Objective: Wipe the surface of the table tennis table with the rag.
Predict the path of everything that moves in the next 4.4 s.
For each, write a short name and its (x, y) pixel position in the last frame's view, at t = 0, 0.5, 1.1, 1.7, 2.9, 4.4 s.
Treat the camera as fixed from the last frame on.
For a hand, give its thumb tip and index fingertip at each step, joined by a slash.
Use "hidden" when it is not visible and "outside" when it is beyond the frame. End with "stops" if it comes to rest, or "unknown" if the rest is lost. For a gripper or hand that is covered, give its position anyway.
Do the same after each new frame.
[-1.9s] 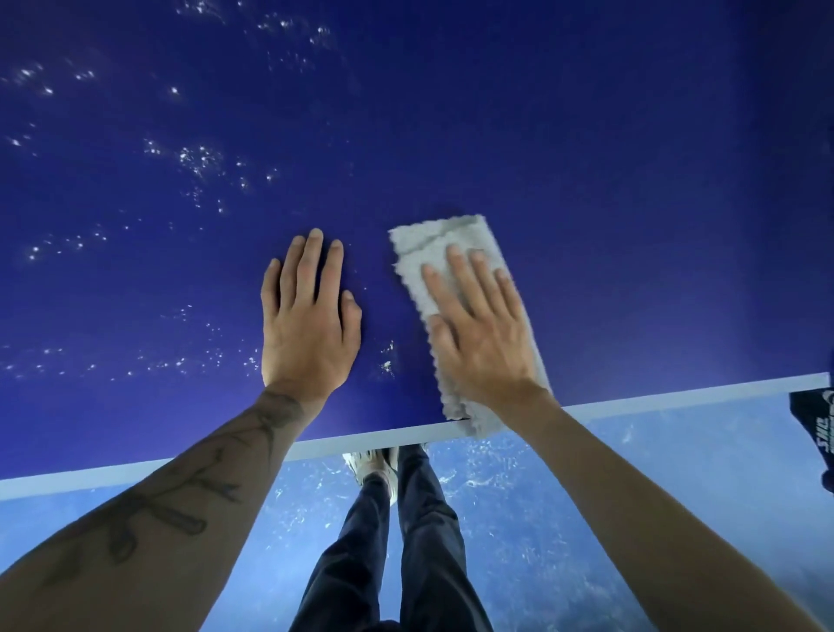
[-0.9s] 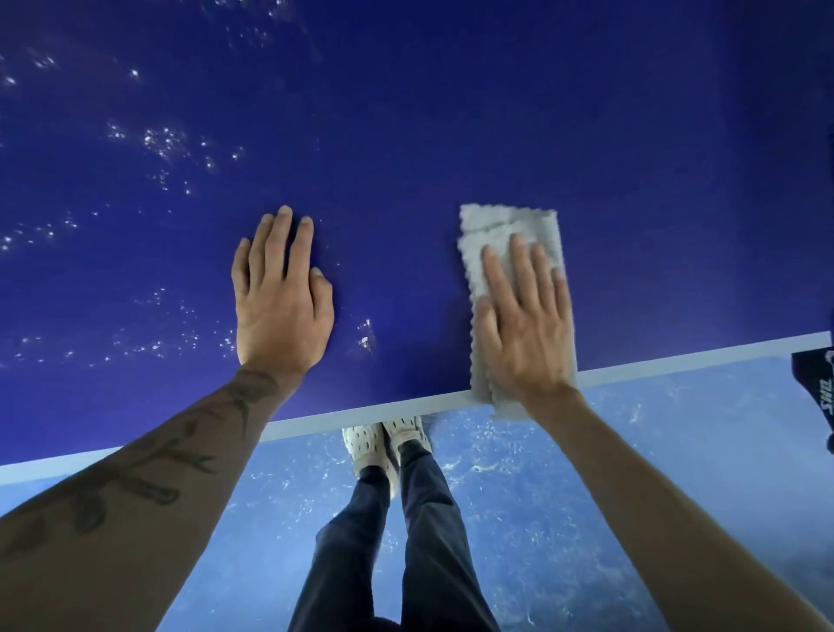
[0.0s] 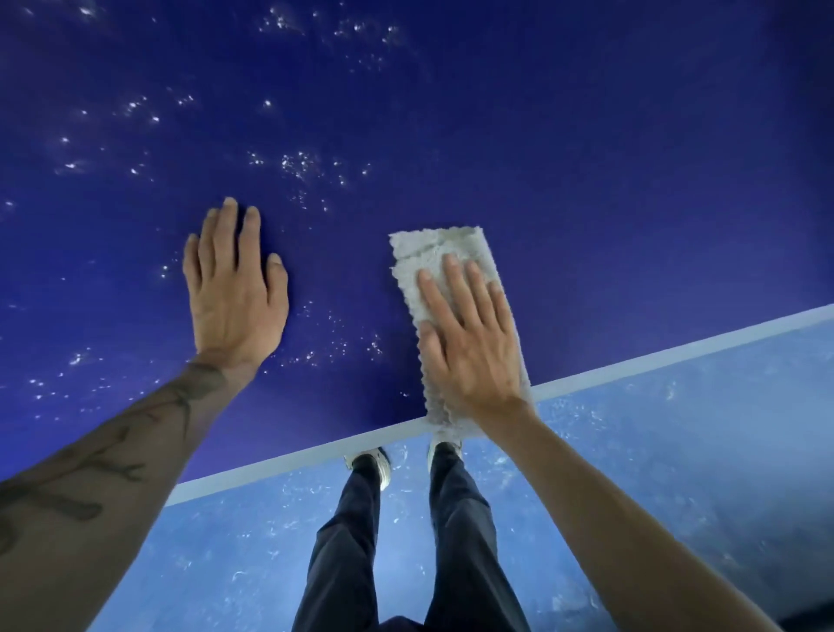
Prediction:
light grey rag with scalloped edges: (460, 328) (432, 328) (449, 259) (365, 232) (450, 123) (413, 50)
left hand: (265, 253)/(240, 211) (257, 254)/(239, 209) (258, 253)/(239, 209) (257, 254)/(238, 207) (236, 124)/(211, 89) (238, 129)/(210, 88)
right hand: (433, 320)/(431, 268) (403, 321)/(405, 268) (423, 239)/(446, 189) (332, 218)/(336, 162) (421, 102)/(431, 54) (385, 20)/outside

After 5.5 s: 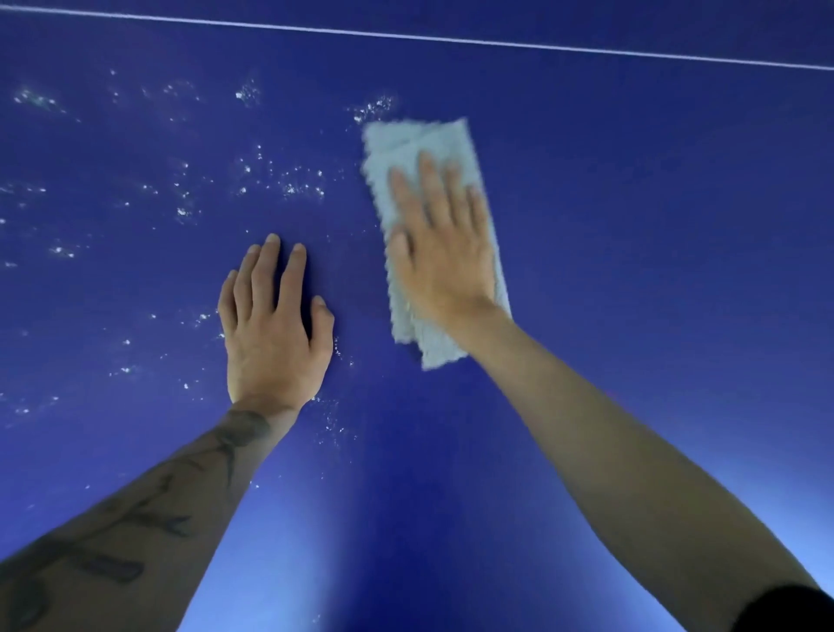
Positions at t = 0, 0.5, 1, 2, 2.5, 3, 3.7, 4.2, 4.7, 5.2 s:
light grey rag with scalloped edges: (435, 240) (430, 240) (444, 260) (392, 177) (394, 203) (410, 211) (353, 333) (329, 364) (358, 377) (388, 394)
left hand: (309, 295)/(285, 246) (308, 295)/(285, 247) (299, 293)/(278, 245) (237, 294)/(211, 244) (237, 294)/(211, 244) (237, 295)/(211, 245) (234, 297)/(209, 246) (202, 368)/(176, 320) (209, 370)/(180, 319) (210, 372)/(181, 321)
right hand: (404, 222)/(407, 164) (401, 224)/(397, 166) (413, 237)/(419, 180) (354, 159)/(353, 101) (358, 180)/(363, 124) (378, 186)/(397, 129) (327, 320)/(316, 264) (299, 349)/(287, 291) (331, 360)/(329, 301) (360, 373)/(367, 315)

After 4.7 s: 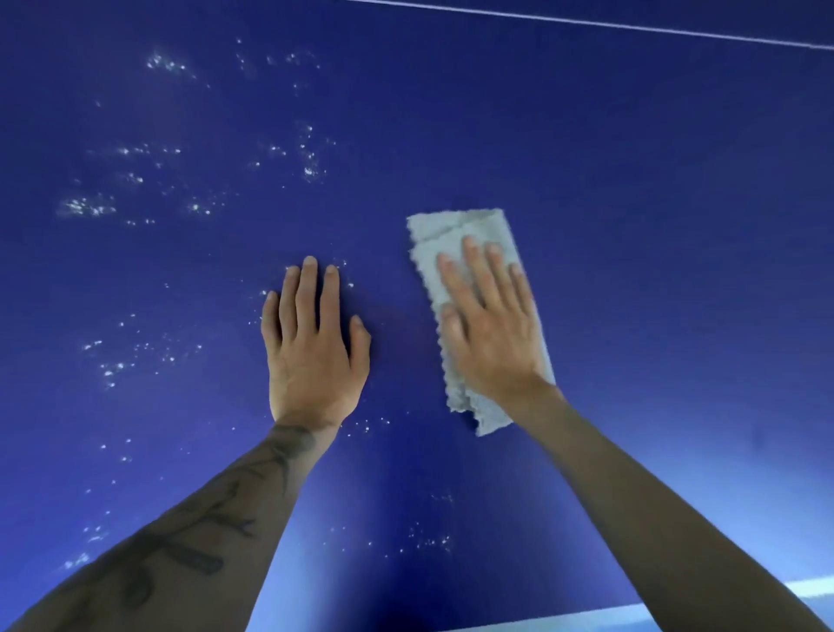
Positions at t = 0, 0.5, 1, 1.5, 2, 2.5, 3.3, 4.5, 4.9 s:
light grey rag with scalloped edges: (480, 317) (506, 332) (530, 351) (521, 372) (508, 369) (522, 388) (480, 489) (456, 518) (488, 519)
left hand: (343, 315)/(315, 268) (345, 316)/(318, 270) (342, 320)/(319, 272) (330, 415)/(306, 368) (330, 416)/(305, 367) (329, 417)/(305, 368) (330, 419)/(307, 373) (305, 507)/(290, 455) (305, 507)/(290, 454)
right hand: (454, 303)/(450, 249) (479, 314)/(482, 261) (500, 332)/(511, 278) (491, 355)/(496, 301) (481, 354)/(485, 299) (497, 369)/(509, 314) (455, 472)/(453, 418) (427, 497)/(449, 441) (462, 497)/(489, 444)

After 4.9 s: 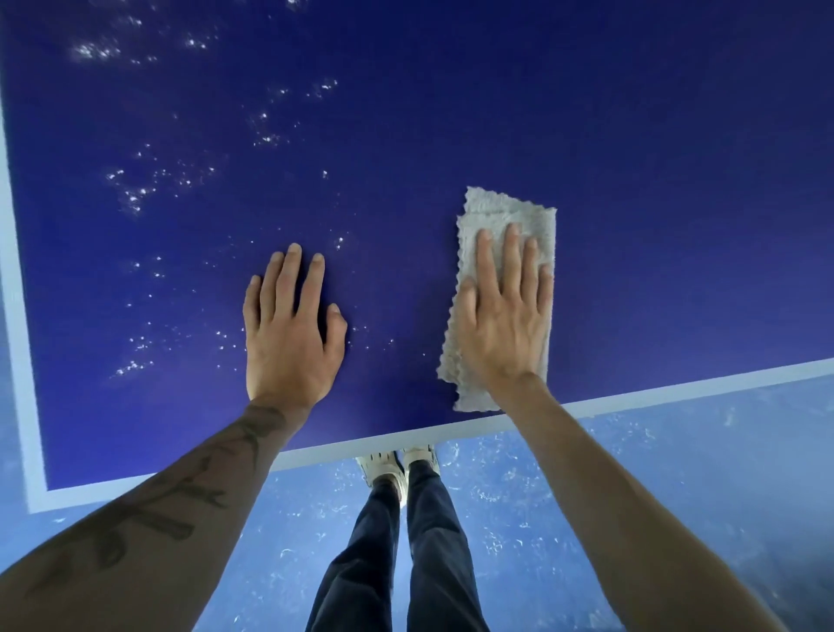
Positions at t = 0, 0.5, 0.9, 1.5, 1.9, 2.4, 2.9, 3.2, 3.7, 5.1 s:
light grey rag with scalloped edges: (500, 301) (470, 290) (430, 319) (323, 293) (367, 288) (340, 227) (314, 197) (369, 203) (367, 149) (346, 68)
left hand: (326, 301)/(307, 255) (322, 302)/(306, 256) (227, 275)/(213, 228) (186, 253)/(171, 204) (182, 252)/(168, 203) (182, 252)/(169, 202) (182, 252)/(169, 203) (170, 232)/(160, 187) (180, 134)/(157, 91) (178, 132)/(152, 87)
right hand: (473, 280)/(493, 230) (440, 269)/(464, 218) (406, 291)/(430, 244) (295, 274)/(315, 221) (344, 266)/(371, 217) (312, 205)/(339, 155) (282, 172)/(304, 121) (337, 184)/(349, 133) (339, 128)/(351, 78) (314, 48)/outside

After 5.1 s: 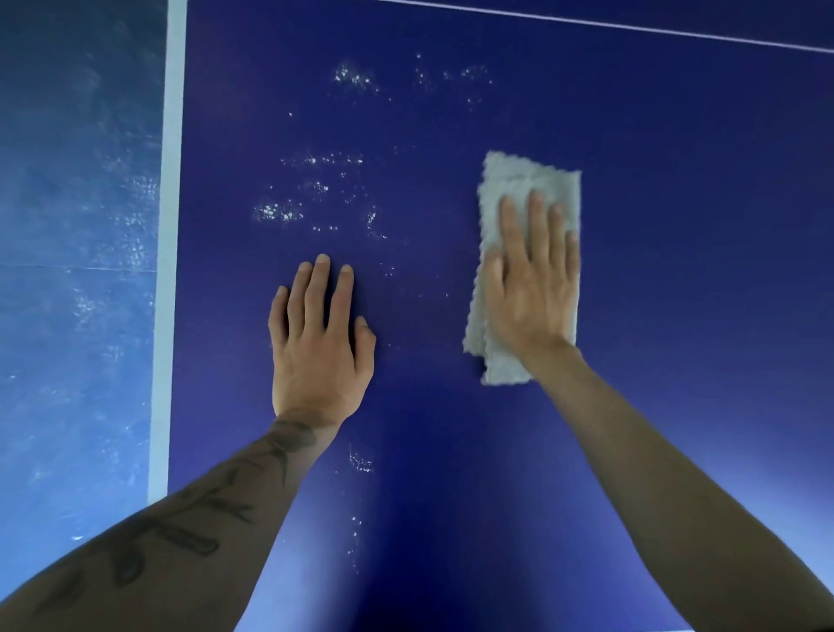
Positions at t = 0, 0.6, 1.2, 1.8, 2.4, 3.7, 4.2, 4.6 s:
light grey rag with scalloped edges: (525, 270) (496, 223) (451, 177) (446, 192) (473, 205) (380, 211) (423, 232) (389, 274)
left hand: (349, 313)/(332, 264) (349, 312)/(332, 265) (340, 260)/(314, 216) (340, 263)/(314, 218) (340, 265)/(314, 219) (261, 272)/(238, 225) stops
right hand: (499, 247)/(517, 196) (466, 197)/(488, 146) (422, 156)/(423, 100) (417, 175)/(412, 121) (449, 178)/(468, 126) (355, 198)/(340, 143) (394, 212)/(393, 156) (364, 258)/(359, 201)

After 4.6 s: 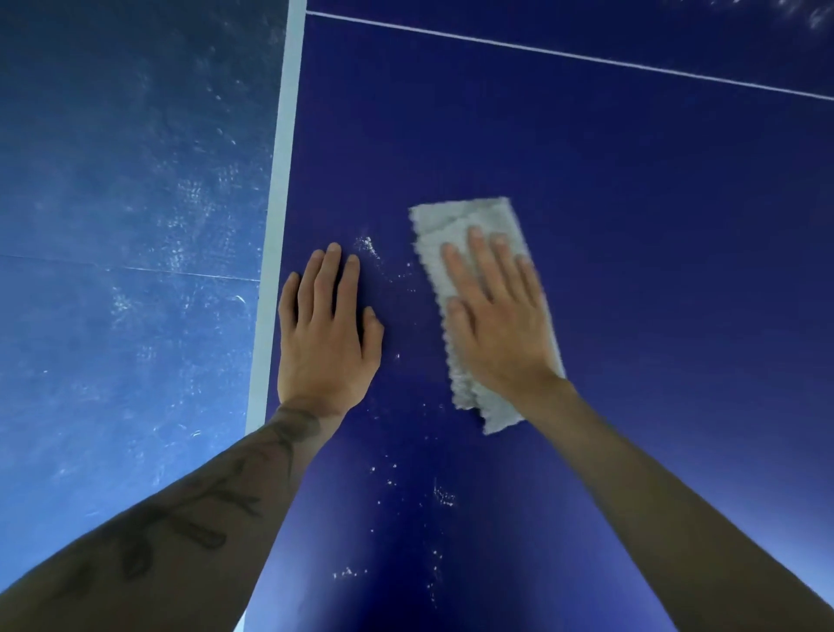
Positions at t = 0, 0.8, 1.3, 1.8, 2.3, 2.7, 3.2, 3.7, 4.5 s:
light grey rag with scalloped edges: (485, 311) (454, 351) (433, 408) (450, 454) (461, 473) (434, 493) (451, 551) (441, 571) (456, 563)
left hand: (358, 305)/(340, 255) (358, 308)/(344, 258) (335, 411)/(314, 363) (330, 409)/(314, 360) (331, 411)/(314, 363) (331, 415)/(317, 366) (327, 527)/(315, 472) (323, 527)/(313, 473) (318, 528)/(312, 475)
right hand: (460, 295)/(459, 239) (427, 332)/(433, 276) (407, 394)/(404, 335) (425, 435)/(425, 379) (435, 458)/(433, 400) (403, 483)/(401, 424) (422, 541)/(414, 481) (413, 561)/(408, 503) (429, 541)/(457, 483)

